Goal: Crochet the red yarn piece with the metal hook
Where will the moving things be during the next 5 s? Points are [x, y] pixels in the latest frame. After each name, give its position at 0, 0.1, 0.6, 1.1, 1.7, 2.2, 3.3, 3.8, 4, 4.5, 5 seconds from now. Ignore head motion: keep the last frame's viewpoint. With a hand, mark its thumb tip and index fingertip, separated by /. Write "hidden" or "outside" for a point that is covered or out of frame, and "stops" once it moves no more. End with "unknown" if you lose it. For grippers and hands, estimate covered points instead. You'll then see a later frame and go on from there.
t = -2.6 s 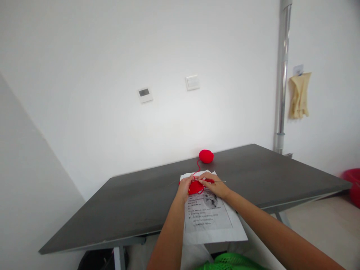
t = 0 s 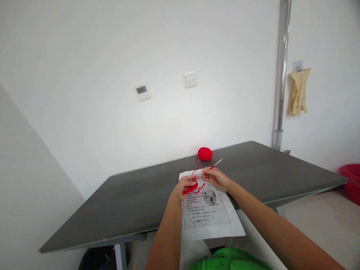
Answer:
right hand: [203, 171]/[204, 175] [204, 168]/[203, 174] [205, 171]/[205, 175] [204, 167]/[204, 174] [204, 171]/[204, 174] [205, 172]/[204, 174] [205, 169]/[205, 174] [205, 166]/[204, 176] [205, 165]/[204, 176] stops

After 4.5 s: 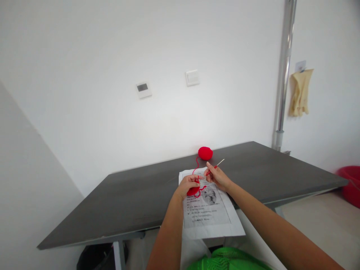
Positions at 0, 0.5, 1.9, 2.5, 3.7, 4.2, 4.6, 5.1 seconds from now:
red crochet piece: [193, 191] [196, 192] [196, 187] [197, 185] [196, 185] [195, 185] [195, 184] [192, 182]
metal crochet hook with red grip: [213, 170] [213, 170] [210, 176] [213, 170] [213, 170] [208, 174] [207, 178] [206, 179]
left hand: [200, 186]/[203, 179] [204, 188]/[204, 180] [202, 182]/[200, 175] [198, 179]/[198, 173] [198, 179]/[197, 172] [196, 179]/[195, 172] [196, 176]/[192, 168] [194, 176]/[193, 172]
right hand: [207, 163]/[205, 176] [208, 162]/[207, 176] [200, 178]/[199, 177] [202, 172]/[203, 174] [202, 173]/[204, 175] [199, 176]/[200, 179] [199, 178]/[198, 178] [199, 179]/[195, 177]

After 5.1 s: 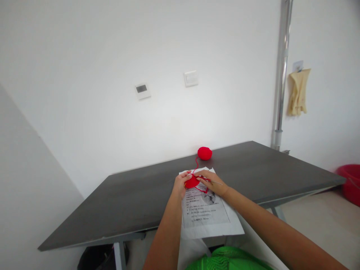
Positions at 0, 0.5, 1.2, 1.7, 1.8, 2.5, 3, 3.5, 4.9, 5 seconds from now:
red crochet piece: [192, 182] [190, 182] [193, 184] [194, 184] stops
metal crochet hook with red grip: [205, 178] [203, 182] [203, 182] [205, 179] [206, 180] [212, 170] [214, 169] [212, 175] [210, 173] [209, 174]
left hand: [193, 176]/[193, 172] [193, 175]/[193, 172] [194, 176]/[190, 167] [193, 176]/[190, 168] [194, 176]/[190, 168] [198, 179]/[196, 172] stops
right hand: [198, 179]/[194, 177] [197, 180]/[193, 178] [196, 180]/[194, 179] [198, 178]/[196, 179] [198, 178]/[197, 179] [205, 165]/[205, 175] [207, 164]/[207, 174] [204, 169]/[205, 178] [200, 172]/[202, 179] [199, 173]/[200, 178]

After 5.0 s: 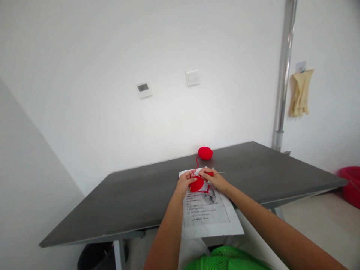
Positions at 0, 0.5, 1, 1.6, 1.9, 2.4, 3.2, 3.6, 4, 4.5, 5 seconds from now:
red crochet piece: [197, 184] [193, 180] [191, 178] [197, 184] [193, 185] [193, 186] [193, 186] [191, 186] [187, 185] [190, 186] [195, 186]
left hand: [198, 180]/[197, 171] [195, 176]/[192, 168] [192, 176]/[193, 170] [198, 181]/[199, 172] [199, 179]/[199, 172] unknown
right hand: [200, 173]/[201, 178] [200, 176]/[195, 174] [199, 176]/[194, 172] [200, 174]/[200, 177] [200, 175]/[198, 177] [203, 169]/[202, 173] [206, 165]/[206, 172] [206, 165]/[206, 172] [206, 168]/[205, 172] [207, 164]/[207, 172] [205, 166]/[203, 173]

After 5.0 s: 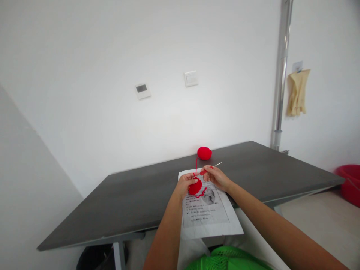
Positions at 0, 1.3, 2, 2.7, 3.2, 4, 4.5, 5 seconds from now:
metal crochet hook with red grip: [208, 170] [208, 174] [213, 171] [214, 171] [213, 172] [207, 176] [207, 176] [204, 179]
right hand: [204, 167]/[203, 173] [200, 177]/[199, 176] [202, 173]/[202, 174] [204, 173]/[203, 174] [203, 173]/[202, 175] [200, 177]/[198, 179] [199, 177]/[197, 177] [198, 180]/[194, 177]

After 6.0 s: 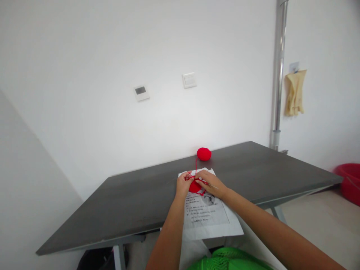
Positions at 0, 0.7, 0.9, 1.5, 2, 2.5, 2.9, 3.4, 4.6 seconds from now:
metal crochet hook with red grip: [202, 181] [211, 172] [211, 172] [210, 176] [209, 177] [212, 171] [211, 171] [211, 171] [206, 176]
right hand: [198, 181]/[195, 180] [201, 172]/[202, 174] [202, 173]/[202, 175] [200, 176]/[200, 178] [199, 177]/[199, 180] [202, 173]/[202, 174] [202, 172]/[202, 172] [203, 173]/[202, 172] [199, 175]/[196, 174]

